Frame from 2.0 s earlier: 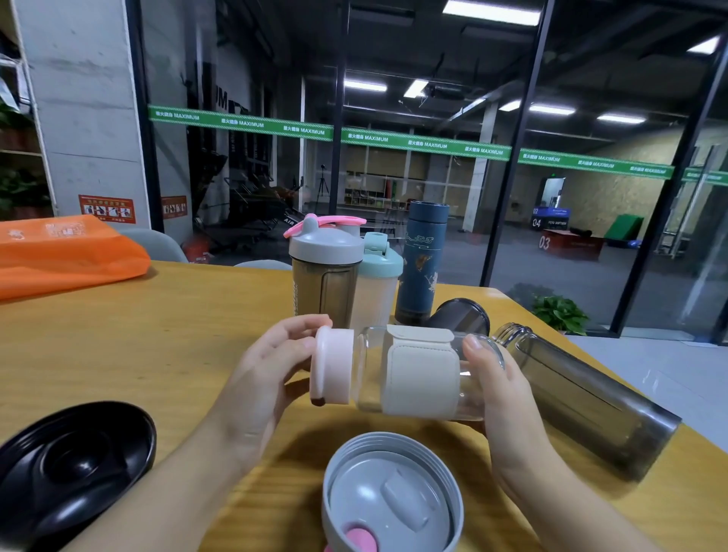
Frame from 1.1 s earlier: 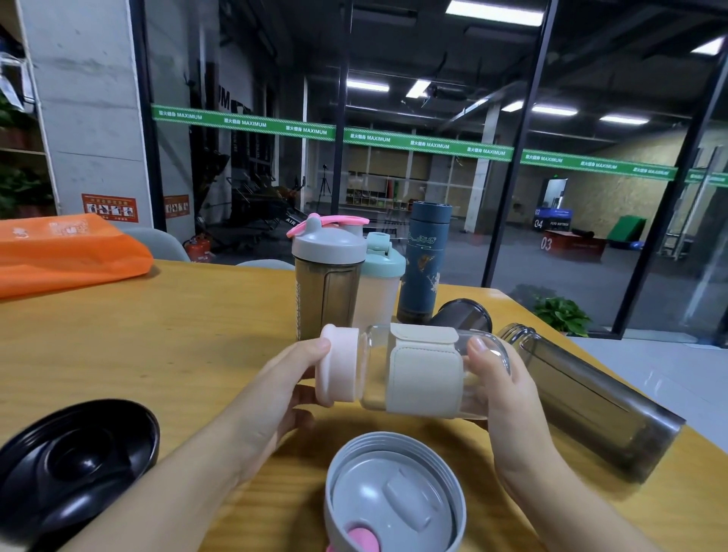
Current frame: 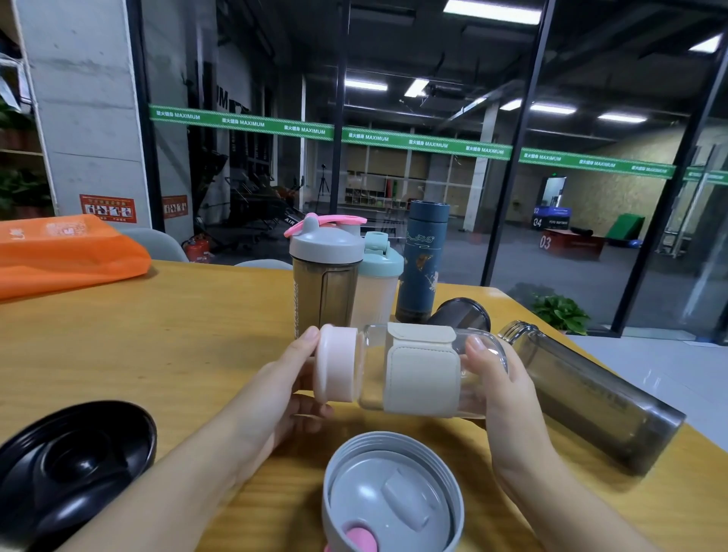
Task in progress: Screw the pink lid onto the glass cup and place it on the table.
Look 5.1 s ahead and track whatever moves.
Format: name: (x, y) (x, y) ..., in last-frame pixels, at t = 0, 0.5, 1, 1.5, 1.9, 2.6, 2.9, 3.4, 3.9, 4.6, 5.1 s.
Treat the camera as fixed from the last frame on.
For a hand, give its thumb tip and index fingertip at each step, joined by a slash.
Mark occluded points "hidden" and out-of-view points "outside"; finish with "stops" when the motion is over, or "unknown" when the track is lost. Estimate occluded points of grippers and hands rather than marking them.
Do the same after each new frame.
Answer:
glass cup with beige sleeve: (424, 370) (421, 375) (422, 373) (426, 371) (429, 370) (424, 371) (429, 371) (412, 346) (359, 337) (324, 363) (330, 362)
pale pink lid: (337, 363) (333, 372) (334, 368) (340, 364) (343, 362) (331, 371) (337, 371) (343, 291) (302, 266) (324, 281) (334, 284)
left hand: (320, 326)/(351, 352) (321, 327)/(339, 325) (319, 324)/(343, 350) (334, 357)/(349, 336) (335, 370)/(346, 314) (344, 350)/(360, 353) (352, 358)/(361, 348) (407, 376)/(384, 339) (346, 344)/(340, 310) (353, 361)/(310, 303) (354, 361)/(311, 310)
right hand: (472, 350)/(447, 332) (463, 351)/(442, 337) (469, 349)/(444, 336) (469, 347)/(444, 336) (465, 335)/(447, 339) (474, 356)/(453, 323) (478, 352)/(448, 326) (458, 329)/(395, 336) (436, 332)/(388, 338) (459, 338)/(426, 338) (464, 337)/(432, 336)

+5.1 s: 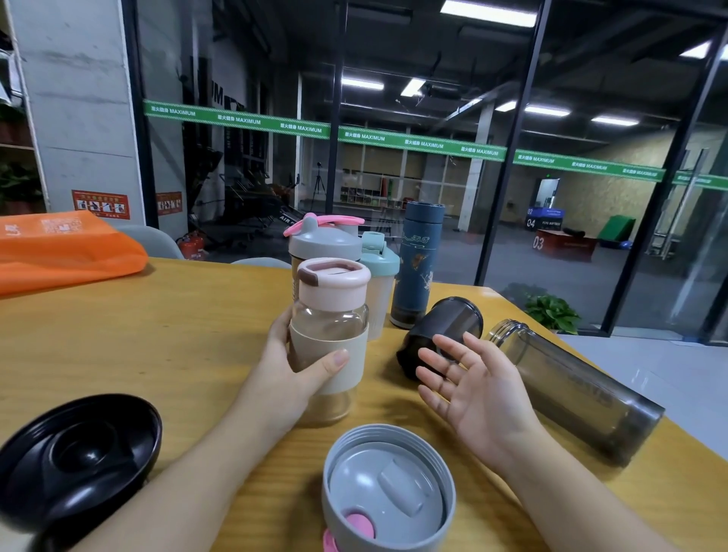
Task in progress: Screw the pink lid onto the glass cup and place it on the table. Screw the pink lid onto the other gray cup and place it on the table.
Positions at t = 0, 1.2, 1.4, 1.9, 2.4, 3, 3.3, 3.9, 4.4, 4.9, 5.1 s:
gray shaker lid with pink cap: (389, 488) (387, 495) (386, 492) (399, 433) (404, 411) (355, 397) (363, 382) (360, 383) (335, 376) (316, 372) (338, 386)
translucent gray shaker cup: (574, 390) (576, 395) (573, 391) (560, 390) (566, 394) (538, 378) (490, 391) (474, 399) (468, 404) (445, 399) (460, 419)
left hand: (352, 356)/(310, 307) (402, 452)/(376, 471) (391, 458)/(376, 475) (368, 424)/(384, 417) (385, 431)/(412, 400) (379, 413)/(354, 349) (425, 459)/(335, 334) (405, 426)/(347, 331) (392, 410)/(334, 325) (369, 418)/(327, 323) (390, 441)/(344, 333)
right hand: (457, 334)/(427, 334) (515, 364)/(514, 337) (514, 373)/(537, 319) (526, 396)/(542, 317) (522, 400)/(561, 331) (476, 407)/(535, 327) (429, 428)/(470, 332) (420, 431)/(437, 337) (387, 438)/(421, 332) (518, 358)/(470, 381) (502, 367)/(463, 400)

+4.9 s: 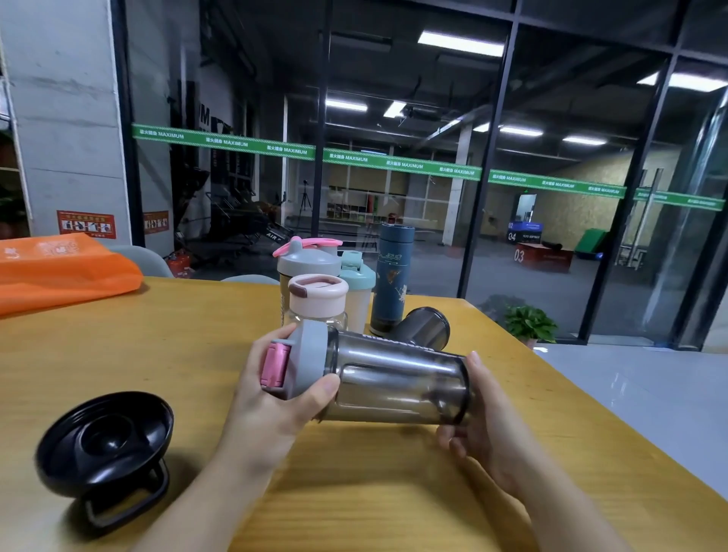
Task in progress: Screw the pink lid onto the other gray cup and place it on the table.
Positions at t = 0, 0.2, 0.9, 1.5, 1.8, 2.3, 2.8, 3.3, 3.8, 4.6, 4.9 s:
gray shaker lid with pink cap: (300, 364) (317, 374) (307, 379) (307, 383) (307, 382) (288, 404) (294, 410) (282, 404) stops
translucent gray shaker cup: (396, 379) (406, 393) (406, 384) (405, 391) (401, 394) (395, 408) (399, 420) (385, 412) (393, 420) (383, 405) (387, 414)
left hand: (341, 396)/(309, 327) (355, 411)/(323, 335) (338, 392)/(312, 346) (337, 392)/(312, 338) (336, 398)/(311, 340) (314, 410)/(307, 364) (316, 418)/(304, 352) (312, 407)/(303, 364) (313, 417)/(310, 365) (292, 377)/(284, 356) (311, 380)/(300, 368)
right hand: (463, 352)/(430, 375) (453, 361)/(425, 391) (460, 394)/(448, 350) (439, 374)/(435, 365) (451, 371)/(423, 391) (475, 404)/(423, 400) (462, 389)/(430, 405) (448, 436)/(425, 381) (453, 389)/(433, 425) (454, 416)/(438, 373) (456, 390)/(440, 431)

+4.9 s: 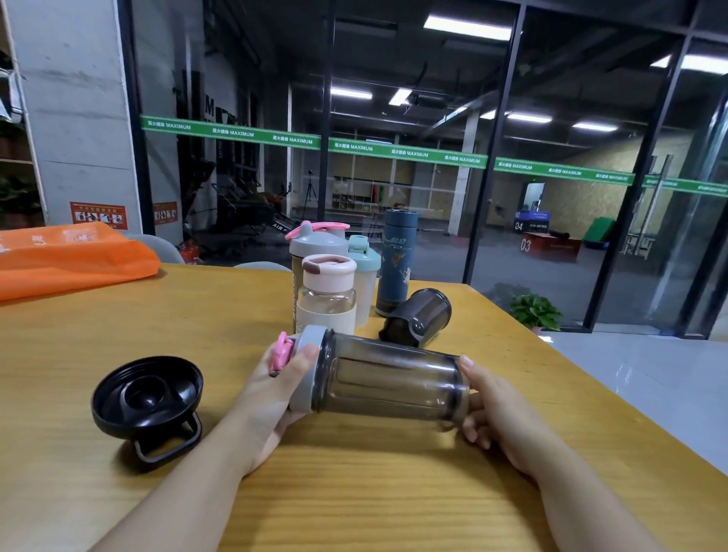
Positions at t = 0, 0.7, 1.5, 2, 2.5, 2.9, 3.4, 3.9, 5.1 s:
left hand: (324, 344)/(313, 338) (316, 333)/(295, 329) (320, 351)/(315, 338) (308, 341)/(304, 333) (322, 343)/(310, 338) (323, 359)/(321, 340) (308, 340)/(294, 329) (319, 346)/(313, 338) (306, 336)/(295, 328)
right hand: (454, 357)/(440, 395) (444, 405)/(436, 336) (454, 363)/(437, 414) (435, 413)/(434, 341) (431, 383)/(432, 366) (448, 359)/(435, 405) (438, 416)/(434, 347) (442, 391)/(433, 382) (441, 405)/(438, 346)

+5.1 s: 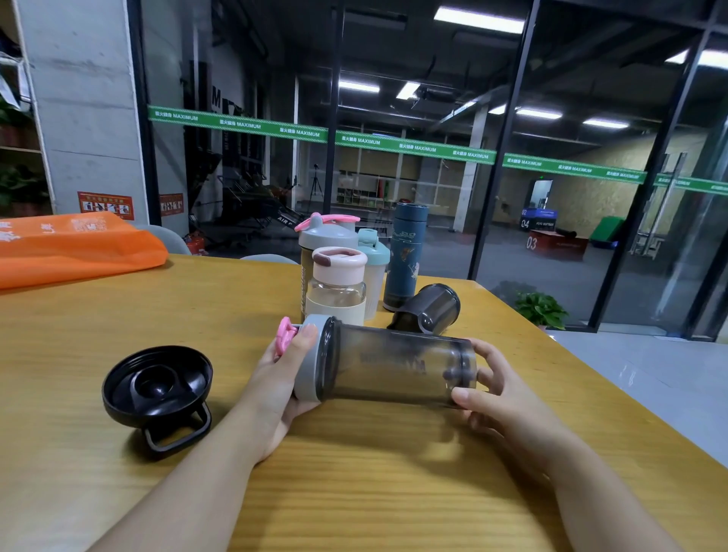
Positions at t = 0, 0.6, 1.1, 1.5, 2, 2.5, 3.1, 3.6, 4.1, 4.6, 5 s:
gray shaker lid with pink cap: (307, 355) (318, 358) (309, 355) (304, 355) (308, 355) (317, 358) (301, 353) (302, 355) (310, 357) (319, 357) (324, 356)
left hand: (317, 328)/(303, 320) (329, 343)/(327, 334) (331, 332)/(321, 331) (320, 327)/(310, 320) (326, 331)/(310, 322) (341, 337)/(328, 333) (315, 322)/(304, 319) (312, 325)/(302, 321) (321, 336)/(310, 323) (331, 345)/(330, 333) (345, 359)/(334, 325)
right hand: (453, 400)/(449, 341) (462, 354)/(442, 406) (434, 412)/(456, 326) (436, 412)/(441, 335) (453, 379)/(442, 360) (461, 352)/(439, 399) (438, 411)/(450, 329) (439, 412)/(446, 332) (450, 383)/(445, 371) (465, 361)/(441, 394) (453, 360)/(442, 367)

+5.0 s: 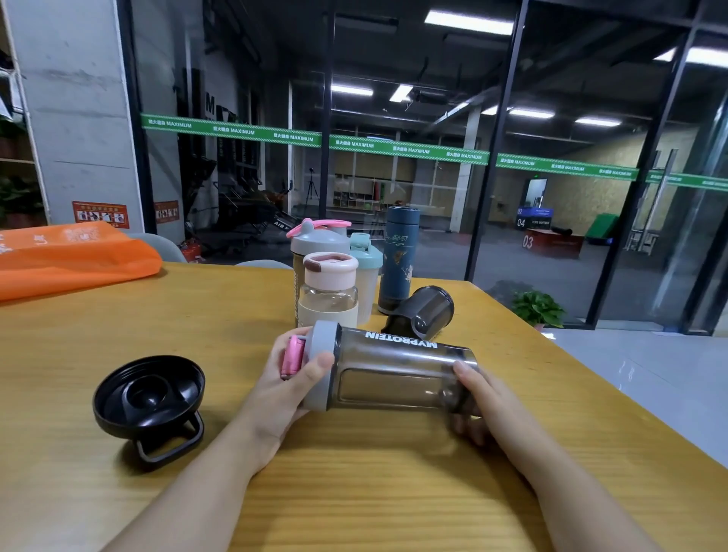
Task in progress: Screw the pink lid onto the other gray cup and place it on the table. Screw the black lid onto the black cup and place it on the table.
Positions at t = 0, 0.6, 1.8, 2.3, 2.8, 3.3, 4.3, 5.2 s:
gray shaker lid with pink cap: (315, 363) (329, 341) (537, 280) stops
translucent gray shaker cup: (404, 371) (406, 359) (523, 350) stops
black lid with loop: (149, 398) (149, 398) (149, 398) (224, 389) (275, 389) (296, 386) (329, 375) (332, 378)
left hand: (335, 365)/(326, 331) (341, 382)/(313, 296) (256, 407)/(248, 344) (249, 416)/(278, 358) (322, 391)/(317, 369) (338, 412)/(267, 341) (352, 411)/(309, 337) (358, 417)/(319, 341)
right hand: (445, 363)/(435, 370) (411, 405)/(429, 328) (486, 366)/(542, 369) (482, 368)/(543, 360) (464, 367)/(500, 358) (402, 382)/(421, 332) (384, 339)/(412, 322) (386, 330)/(407, 308)

